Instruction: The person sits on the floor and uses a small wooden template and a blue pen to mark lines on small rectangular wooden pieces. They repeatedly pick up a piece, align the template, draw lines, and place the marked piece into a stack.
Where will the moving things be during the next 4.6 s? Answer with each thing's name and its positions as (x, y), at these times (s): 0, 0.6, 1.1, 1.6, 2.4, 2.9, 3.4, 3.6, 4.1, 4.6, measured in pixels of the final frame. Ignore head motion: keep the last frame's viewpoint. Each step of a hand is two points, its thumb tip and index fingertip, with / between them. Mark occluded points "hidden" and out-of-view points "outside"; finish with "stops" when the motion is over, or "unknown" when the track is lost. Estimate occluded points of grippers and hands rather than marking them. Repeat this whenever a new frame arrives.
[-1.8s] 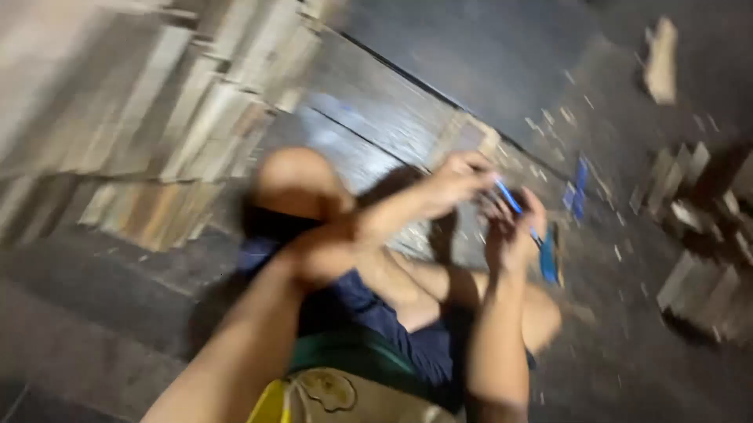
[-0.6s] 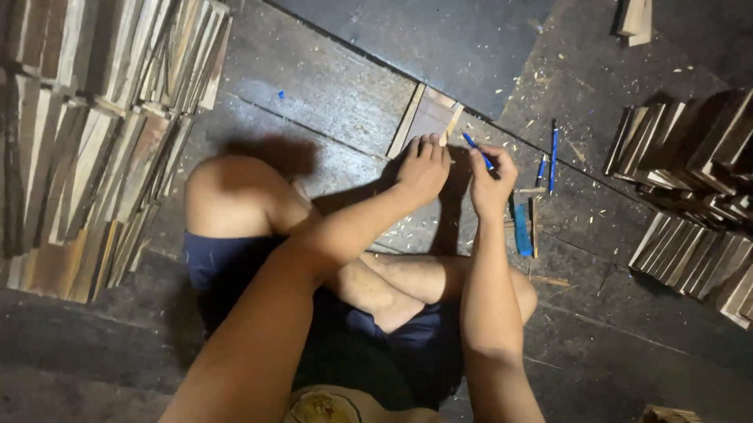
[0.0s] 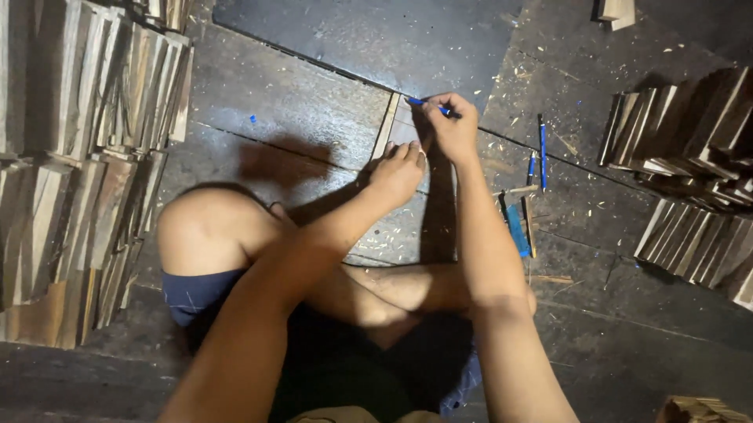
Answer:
blue pen: (433, 107) (432, 104) (436, 100) (439, 93) (449, 84) (447, 88) (437, 87) (441, 85) (453, 186) (425, 196)
left hand: (416, 170)/(421, 155) (411, 175)/(416, 158) (408, 179)/(415, 158) (401, 177)/(418, 153) (398, 177)/(417, 154) (399, 178)/(417, 153) (402, 176)/(418, 154) (402, 176)/(419, 153) (408, 145)/(416, 155) (406, 155)/(404, 110)
right hand: (424, 104)/(426, 102) (424, 99)/(424, 98) (422, 103)/(422, 102) (429, 92)/(430, 96) (441, 97)/(443, 99) (437, 100)/(444, 101) (431, 103)/(434, 103) (431, 99)/(439, 95) (446, 179)/(447, 182) (420, 187)/(422, 185)

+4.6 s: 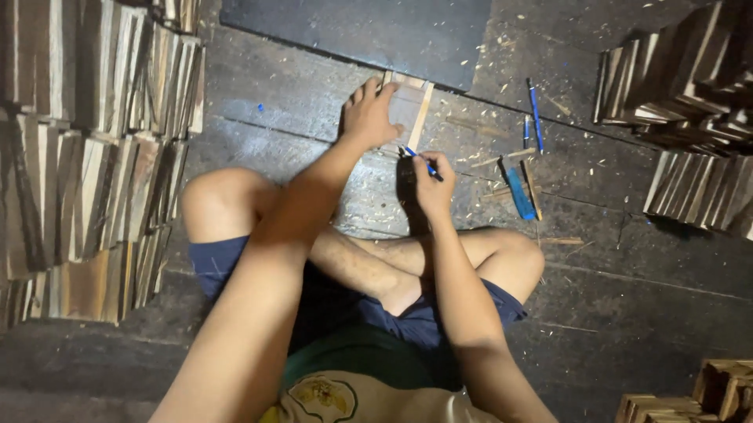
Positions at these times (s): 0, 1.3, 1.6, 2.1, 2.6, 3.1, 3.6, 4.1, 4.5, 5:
blue pen: (424, 166) (499, 170) (455, 190) (485, 253) (462, 333) (459, 351) (462, 359) (465, 363) (468, 365) (477, 352)
thin lined template: (404, 110) hidden (328, 141) stops
rectangular wooden piece: (401, 113) (430, 179) (370, 225) (348, 296) (360, 392) (357, 407) (360, 404) (361, 408) (364, 408) (370, 401)
left hand: (402, 129)/(396, 87) (401, 153)/(409, 123) (342, 175)/(346, 147) (340, 242)/(334, 204) (365, 305)/(378, 270) (371, 319)/(380, 278) stops
right hand: (418, 157)/(420, 155) (456, 176)/(504, 151) (407, 214)/(460, 171) (454, 243)/(479, 238) (417, 315)/(441, 321) (413, 326)/(435, 334) (416, 331)/(436, 341) (418, 336)/(438, 346) (424, 337)/(444, 347) (439, 327)/(460, 336)

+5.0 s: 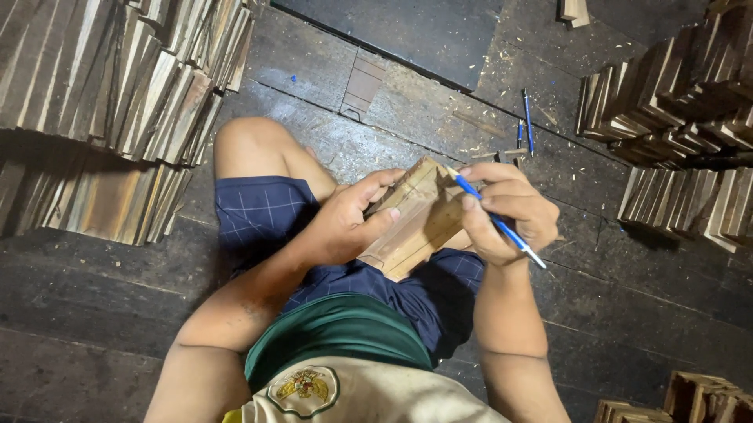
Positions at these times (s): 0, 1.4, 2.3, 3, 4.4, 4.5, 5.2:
blue pen: (494, 216) (406, 180) (447, 191) outside (463, 199) (482, 182) (426, 142)
rectangular wooden piece: (412, 219) (110, 202) (110, 186) stops
rectangular wooden piece: hidden hidden hidden hidden (443, 119) (411, 121) (407, 107)
left hand: (397, 211)/(409, 172) (166, 214)/(108, 179) (165, 177)/(104, 187) (285, 159)/(282, 154) (440, 110)/(426, 84) (406, 100)/(391, 88) (398, 114)/(397, 75)
right hand: (463, 196)/(480, 206) (392, 173)/(395, 160) (445, 183)/(439, 172) (745, 107)/outside (471, 174)/(457, 172) (462, 176)/(468, 172) (409, 150)/(425, 132)

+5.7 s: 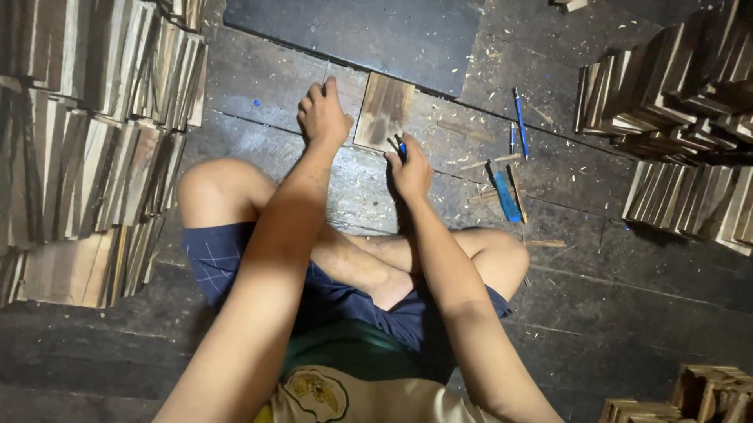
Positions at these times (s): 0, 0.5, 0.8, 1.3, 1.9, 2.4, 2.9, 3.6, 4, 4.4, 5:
blue pen: (401, 148) (406, 152) (399, 147) (392, 147) (397, 150) (411, 162) (467, 157) (432, 119) (429, 114) (426, 127) (434, 107)
thin lined template: (337, 100) (390, 106) (393, 110) (391, 111) (386, 115) (391, 130) (392, 125) (392, 117) (395, 117) (399, 120) (404, 119)
rectangular wooden piece: (385, 113) (390, 116) (390, 117) (388, 115) (394, 113) (400, 126) (395, 129) stops
left hand: (348, 118)/(331, 80) (393, 126)/(377, 97) (380, 146)/(380, 108) (381, 146)/(379, 113) (381, 148)/(378, 126) (394, 155)/(394, 133) (385, 153)/(386, 112) (383, 150)/(382, 113) (384, 151)/(383, 112) (388, 150)/(386, 114) (389, 148)/(388, 117)
right hand: (388, 155)/(400, 138) (385, 160)/(405, 141) (393, 151)/(400, 138) (384, 153)/(394, 137) (391, 152)/(402, 139) (397, 164)/(410, 149) (466, 149)/(459, 150) (423, 111)/(428, 116) (420, 105)/(425, 110) (417, 122)/(423, 132) (425, 102)/(435, 110)

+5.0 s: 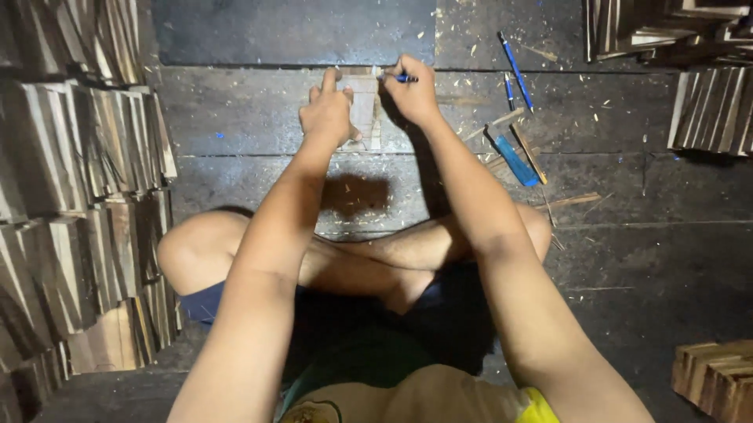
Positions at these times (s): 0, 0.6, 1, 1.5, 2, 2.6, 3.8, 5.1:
blue pen: (399, 79) (401, 102) (401, 63) (402, 69) (398, 92) (404, 149) (366, 159) (364, 164)
right hand: (387, 75)/(400, 82) (387, 101)/(400, 106) (391, 64)/(403, 68) (388, 67)/(396, 69) (384, 98)/(391, 96) (392, 148)/(403, 151) (357, 152)/(370, 163) (359, 157)/(367, 165)

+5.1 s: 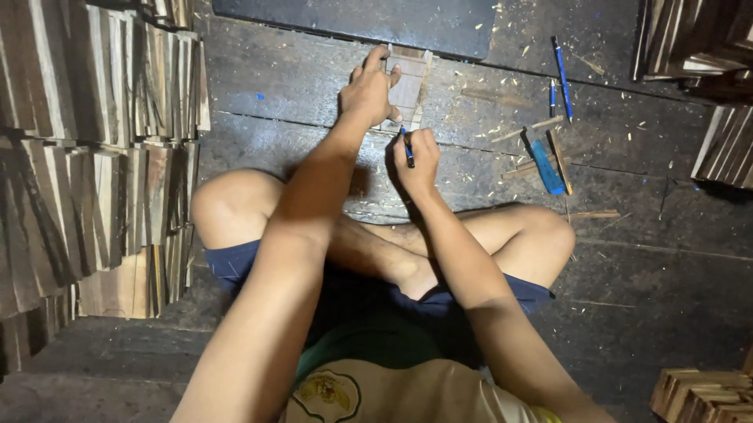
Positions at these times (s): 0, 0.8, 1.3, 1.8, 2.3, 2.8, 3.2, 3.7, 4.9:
blue pen: (407, 147) (411, 150) (443, 119) (420, 57) (420, 50) (423, 39) (425, 45) (426, 30) (426, 27)
right hand: (404, 139)/(409, 148) (406, 142)/(415, 154) (436, 114)/(441, 113) (408, 58)/(413, 53) (408, 51)/(412, 51) (407, 45)/(413, 43) (408, 50)/(413, 48) (409, 43)/(411, 42) (428, 45)/(426, 48)

